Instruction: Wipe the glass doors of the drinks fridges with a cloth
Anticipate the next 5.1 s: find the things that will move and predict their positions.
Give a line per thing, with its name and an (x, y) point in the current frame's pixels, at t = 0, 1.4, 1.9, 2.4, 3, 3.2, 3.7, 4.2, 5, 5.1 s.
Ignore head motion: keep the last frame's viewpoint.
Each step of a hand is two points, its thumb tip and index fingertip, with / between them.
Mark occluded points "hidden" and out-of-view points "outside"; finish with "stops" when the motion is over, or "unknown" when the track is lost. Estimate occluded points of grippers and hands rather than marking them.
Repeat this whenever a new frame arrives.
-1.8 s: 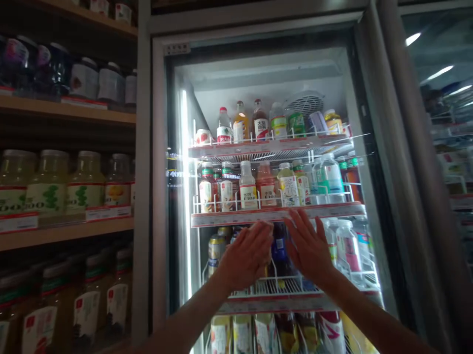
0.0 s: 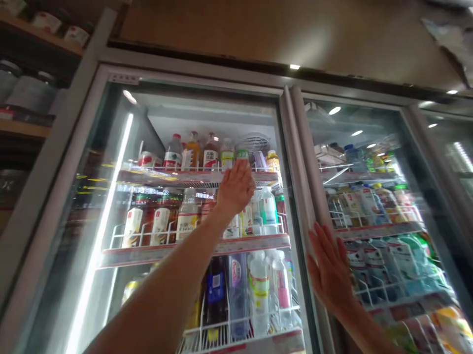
small beige cleaning cloth: (242, 169) (240, 156) (215, 147) (186, 159) (227, 162) (239, 163) (230, 175) (291, 237) (131, 180) (105, 196)
right hand: (308, 254)/(311, 232) (224, 156)/(229, 144) (204, 149)/(210, 136) (180, 168)/(180, 152) unknown

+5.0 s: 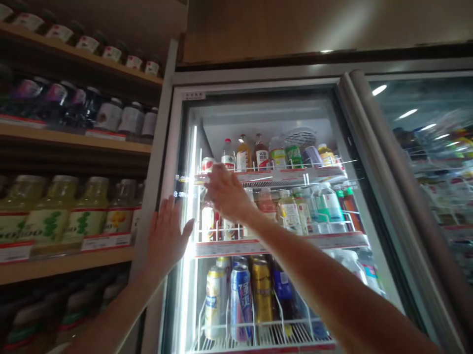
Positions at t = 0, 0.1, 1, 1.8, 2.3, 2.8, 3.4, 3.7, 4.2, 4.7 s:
small beige cleaning cloth: (215, 180) (199, 195) (189, 236) (265, 233) (287, 243) (353, 253) (303, 269) (346, 267) (298, 268) (301, 272)
left hand: (190, 220)/(181, 199) (185, 218)/(175, 197) (164, 250)/(159, 225) (229, 278)/(221, 252) (235, 277)/(228, 253) (257, 279)/(255, 256) (259, 279)/(256, 255) (258, 280)/(254, 256) (260, 281)/(255, 257) (260, 284)/(254, 258)
right hand: (221, 196)/(213, 182) (204, 207)/(193, 195) (191, 261)/(175, 250) (265, 268)/(254, 249) (287, 273)/(277, 250) (341, 263)/(348, 242) (316, 291)/(308, 263) (340, 284)/(343, 260) (308, 286)/(304, 263) (306, 291)/(300, 270)

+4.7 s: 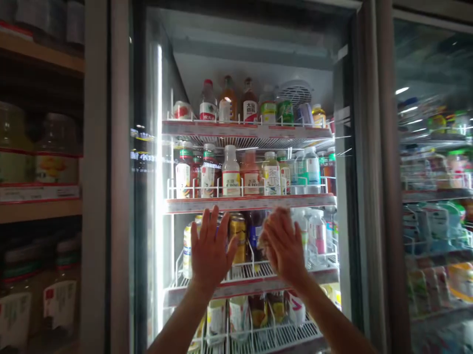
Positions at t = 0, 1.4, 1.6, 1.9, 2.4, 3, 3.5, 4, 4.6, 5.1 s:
small beige cleaning cloth: (274, 225) (242, 226) (204, 233) (206, 217) (231, 193) (144, 136) (206, 106) (295, 132) (228, 103) (172, 137)
left hand: (234, 235)/(230, 213) (196, 300)/(200, 265) (185, 289)/(192, 251) (209, 257)/(210, 209) (239, 209)/(237, 183) (194, 151)/(184, 127) (220, 123)/(216, 96) (276, 140)/(287, 117) (241, 128)/(238, 103) (204, 158)/(194, 132)
right hand: (277, 240)/(274, 223) (233, 250)/(243, 217) (199, 265)/(195, 237) (206, 231)/(212, 204) (310, 177)/(311, 160) (313, 162)/(310, 145) (319, 139)/(324, 124) (325, 139)/(333, 122) (323, 140)/(329, 123) (293, 149)/(297, 130)

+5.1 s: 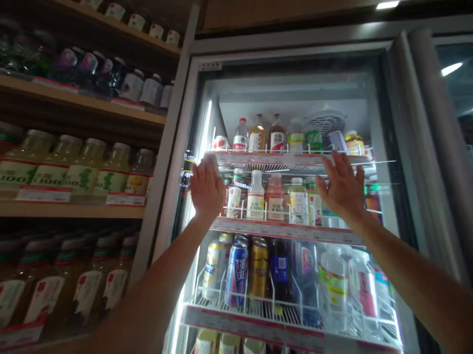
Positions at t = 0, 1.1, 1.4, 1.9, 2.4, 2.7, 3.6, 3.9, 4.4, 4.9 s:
small beige cleaning cloth: (209, 165) (232, 178) (218, 173) (242, 192) (245, 231) (248, 235) (211, 149) (241, 146) (230, 139) (286, 149)
left hand: (232, 182)/(226, 161) (245, 197)/(242, 175) (237, 191)/(231, 171) (242, 207)/(239, 184) (237, 243)/(236, 219) (237, 249)/(240, 225) (231, 166)/(226, 146) (247, 163)/(249, 143) (246, 153)/(243, 133) (272, 157)/(279, 139)
right hand: (318, 176)/(323, 158) (289, 201)/(292, 179) (288, 201)/(291, 179) (316, 200)/(310, 181) (320, 202)/(314, 185) stops

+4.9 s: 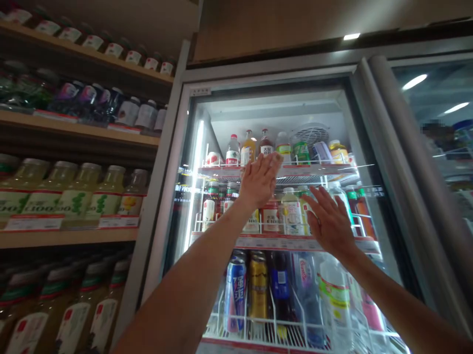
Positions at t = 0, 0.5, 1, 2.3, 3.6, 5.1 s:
small beige cleaning cloth: (273, 162) (213, 161) (222, 182) (245, 179) (375, 166) (354, 190)
left hand: (260, 170)/(265, 153) (225, 174)/(223, 157) (232, 198)/(232, 178) (218, 199)/(205, 182) (245, 176)/(234, 158) (238, 213)/(230, 191)
right hand: (308, 211)/(301, 194) (308, 211)/(301, 195) (308, 211)/(302, 196) (249, 189)/(247, 173) (339, 179)/(341, 161) (326, 211)/(326, 192)

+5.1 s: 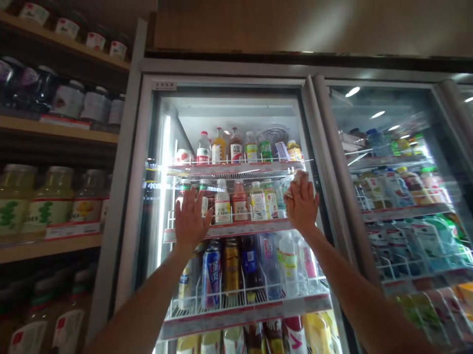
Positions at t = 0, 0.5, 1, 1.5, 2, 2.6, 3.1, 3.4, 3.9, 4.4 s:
small beige cleaning cloth: (297, 184) (268, 215) (265, 218) (289, 215) (278, 243) (270, 238) (229, 247) (208, 234) (255, 190) (301, 191)
left hand: (209, 209)/(200, 190) (209, 211)/(201, 191) (208, 220)/(201, 200) (204, 228)/(198, 208) (202, 231)/(196, 212) (203, 234)/(197, 214) (196, 246)/(194, 225) (190, 246)/(190, 225) (174, 233)/(167, 213) (204, 218)/(197, 198)
right hand: (279, 201)/(280, 186) (277, 224)/(273, 208) (258, 235)/(256, 218) (273, 234)/(276, 216) (288, 251)/(284, 234) (265, 257)/(263, 238) (236, 258)/(229, 240) (221, 243)/(214, 226) (242, 210)/(242, 194) (292, 203)/(294, 188)

